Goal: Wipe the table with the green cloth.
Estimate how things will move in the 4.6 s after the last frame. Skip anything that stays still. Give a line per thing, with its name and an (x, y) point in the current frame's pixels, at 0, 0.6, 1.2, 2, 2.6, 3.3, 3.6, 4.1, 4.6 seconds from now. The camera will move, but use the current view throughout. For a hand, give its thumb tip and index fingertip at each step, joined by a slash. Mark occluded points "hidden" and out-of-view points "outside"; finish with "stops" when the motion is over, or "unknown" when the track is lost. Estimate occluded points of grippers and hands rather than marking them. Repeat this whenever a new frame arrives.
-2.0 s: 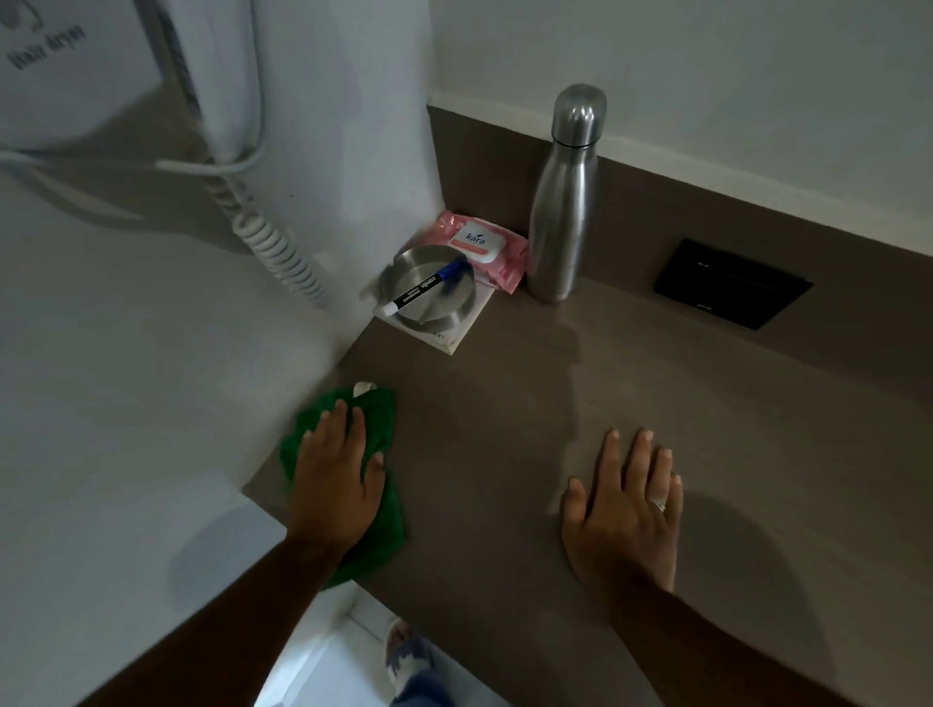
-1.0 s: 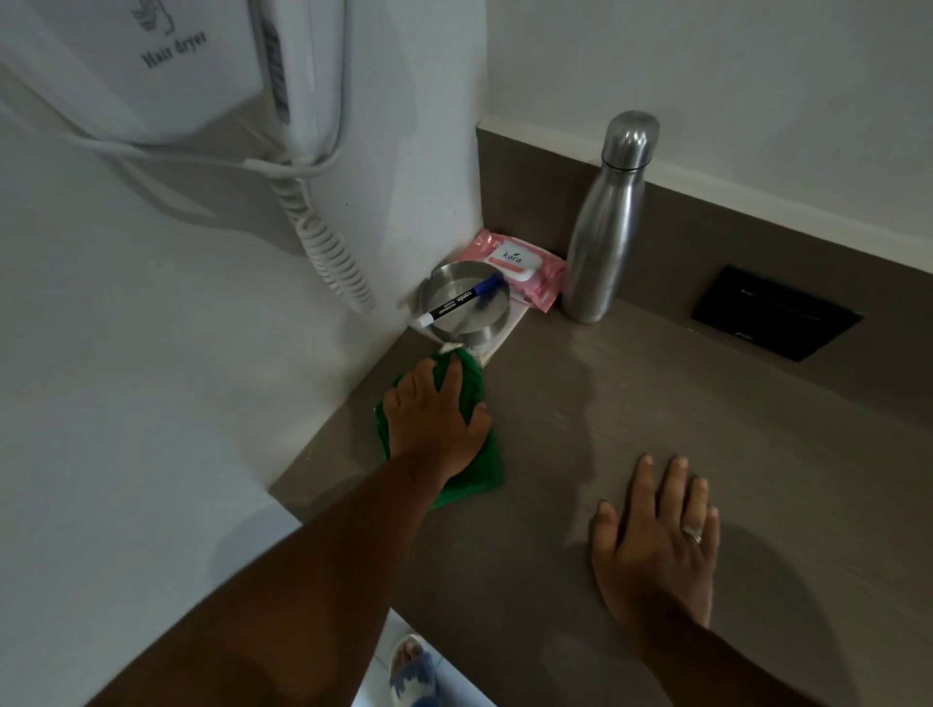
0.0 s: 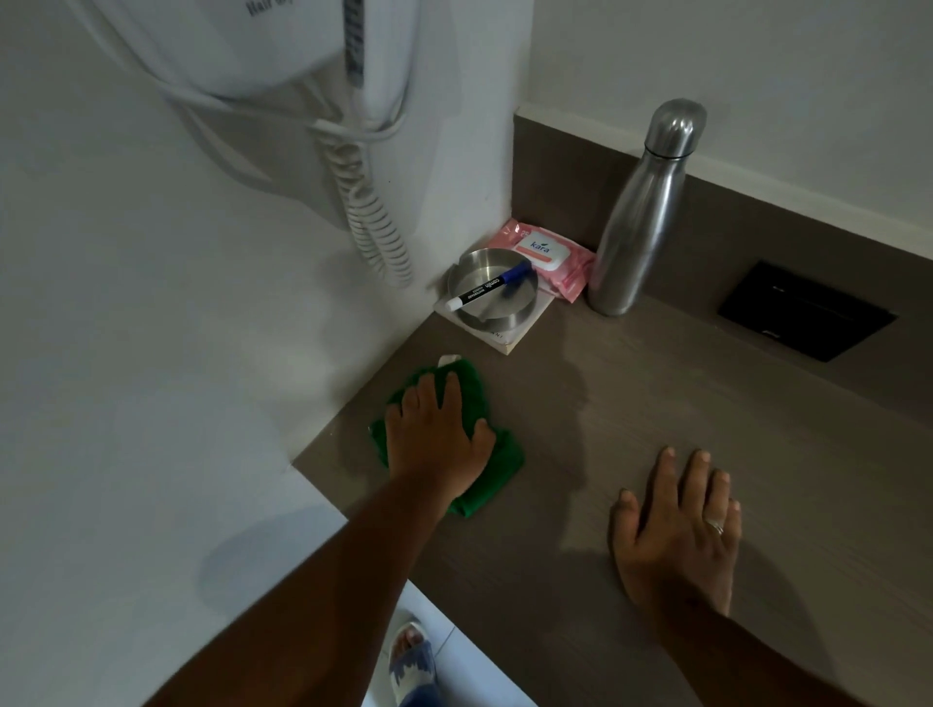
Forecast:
green cloth: (452, 434) (429, 406) (474, 559) (390, 477) (434, 482) (643, 458) (723, 600) (701, 496) (749, 685)
left hand: (477, 420)/(444, 376) (450, 391)/(410, 356) (492, 587)/(510, 505) (409, 491)/(419, 420) (474, 499)/(473, 441) (714, 527)/(720, 457) (677, 571)/(707, 506) (477, 428)/(482, 373) (478, 433)/(481, 380)
right hand: (629, 497)/(675, 458) (632, 496)/(677, 455) (631, 496)/(678, 456) (631, 493)/(676, 457) (633, 491)/(677, 457) (872, 598)/(928, 546) (762, 625)/(808, 598) (646, 456)/(686, 431) (743, 652)/(812, 620)

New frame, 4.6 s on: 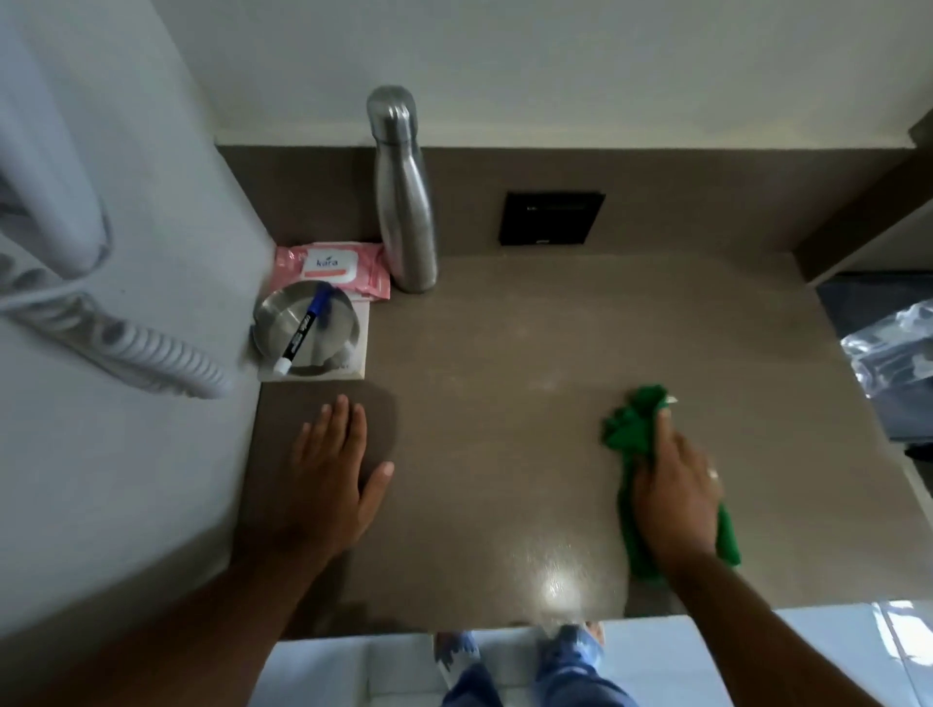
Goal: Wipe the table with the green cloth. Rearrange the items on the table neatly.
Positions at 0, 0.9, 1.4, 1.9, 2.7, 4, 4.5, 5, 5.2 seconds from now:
green cloth: (663, 484) (579, 305) (582, 431) (620, 412) (757, 522) outside outside outside outside
left hand: (387, 463)/(355, 414) (385, 454)/(354, 406) (385, 458)/(353, 403) (575, 388)/(532, 352) (631, 407)/(593, 361) outside outside outside (905, 421)/(886, 409)
right hand: (649, 467)/(669, 417) (561, 283)/(584, 278) (568, 435)/(561, 386) (621, 423)/(610, 377) (749, 551)/(719, 501) outside outside outside outside

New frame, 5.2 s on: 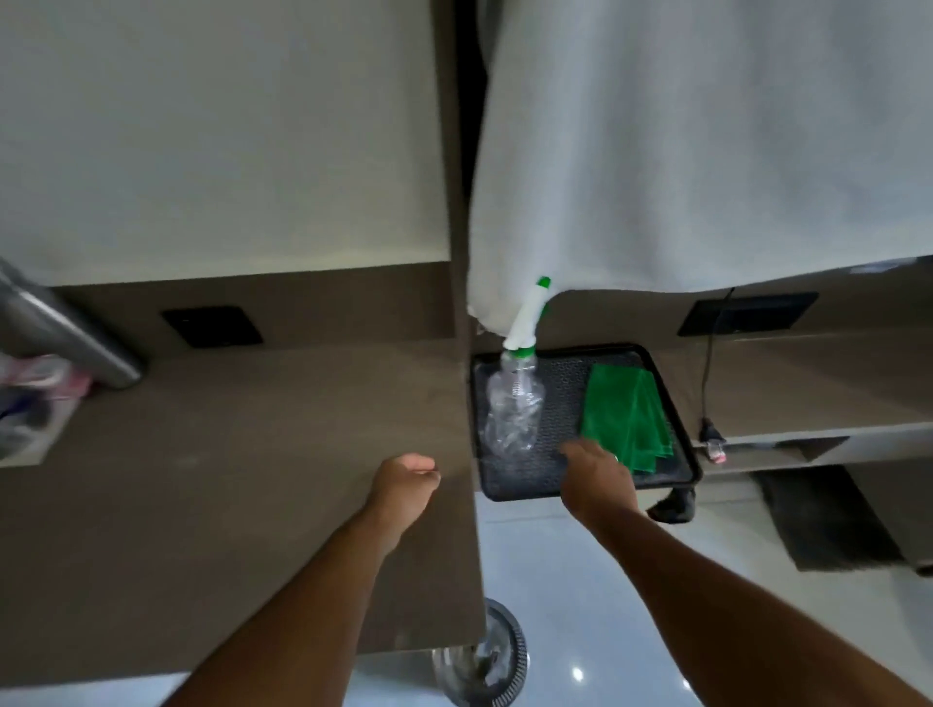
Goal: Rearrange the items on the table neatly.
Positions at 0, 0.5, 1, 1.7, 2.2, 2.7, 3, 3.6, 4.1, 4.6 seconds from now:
stainless steel bottle: (61, 329) (61, 329) (61, 329) (183, 313) (421, 299) (433, 309) (458, 304) stops
round metal ashtray: (15, 423) (15, 423) (7, 410) (113, 415) (343, 358) (394, 363) stops
marker with blue cap: outside outside outside (71, 399) (323, 361) (387, 358) (387, 356) (404, 354) stops
pink wet wipes pack: (44, 375) (44, 375) (44, 375) (44, 375) (44, 375) (44, 375) (44, 375) (44, 375) (37, 374) (204, 365)
left hand: (435, 477)/(437, 468) (95, 429)/(103, 415) (15, 411)/outside (91, 461)/(86, 459) (307, 410)/(303, 402) (366, 387)/(372, 391) (371, 388)/(375, 377) (59, 418)/(49, 402) (28, 387)/(11, 369) (191, 393)/(192, 364)
right hand: (579, 477)/(562, 454) (245, 446)/(248, 418) outside/(8, 247) (123, 267)/(151, 238) (376, 255)/(391, 217) (404, 262)/(409, 235) (413, 265)/(417, 212) (155, 367)/(168, 332) (81, 386)/(87, 389) (260, 366)/(267, 368)

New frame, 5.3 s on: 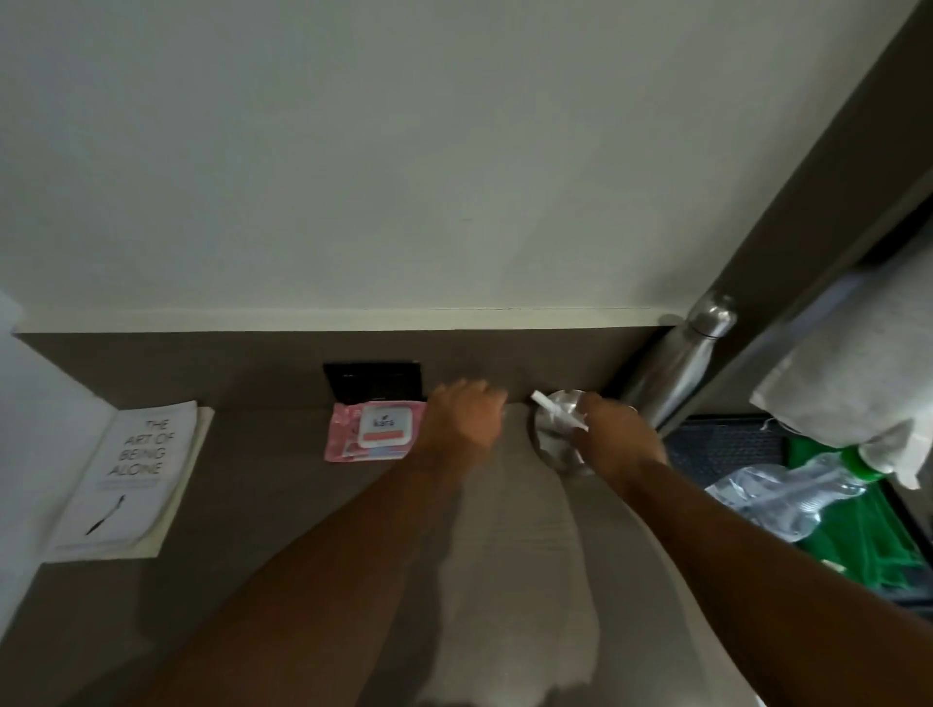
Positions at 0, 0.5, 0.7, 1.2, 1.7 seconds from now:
marker with blue cap: (561, 413) (566, 417) (469, 413) (151, 473) (148, 467)
left hand: (504, 407)/(503, 396) (531, 411)/(530, 399) (442, 439)/(429, 433) (85, 516)/(78, 508) (89, 513)/(72, 502)
right hand: (577, 430)/(572, 404) (579, 434)/(582, 413) (493, 416)/(495, 409) (147, 442)/(134, 431) (133, 436)/(107, 379)

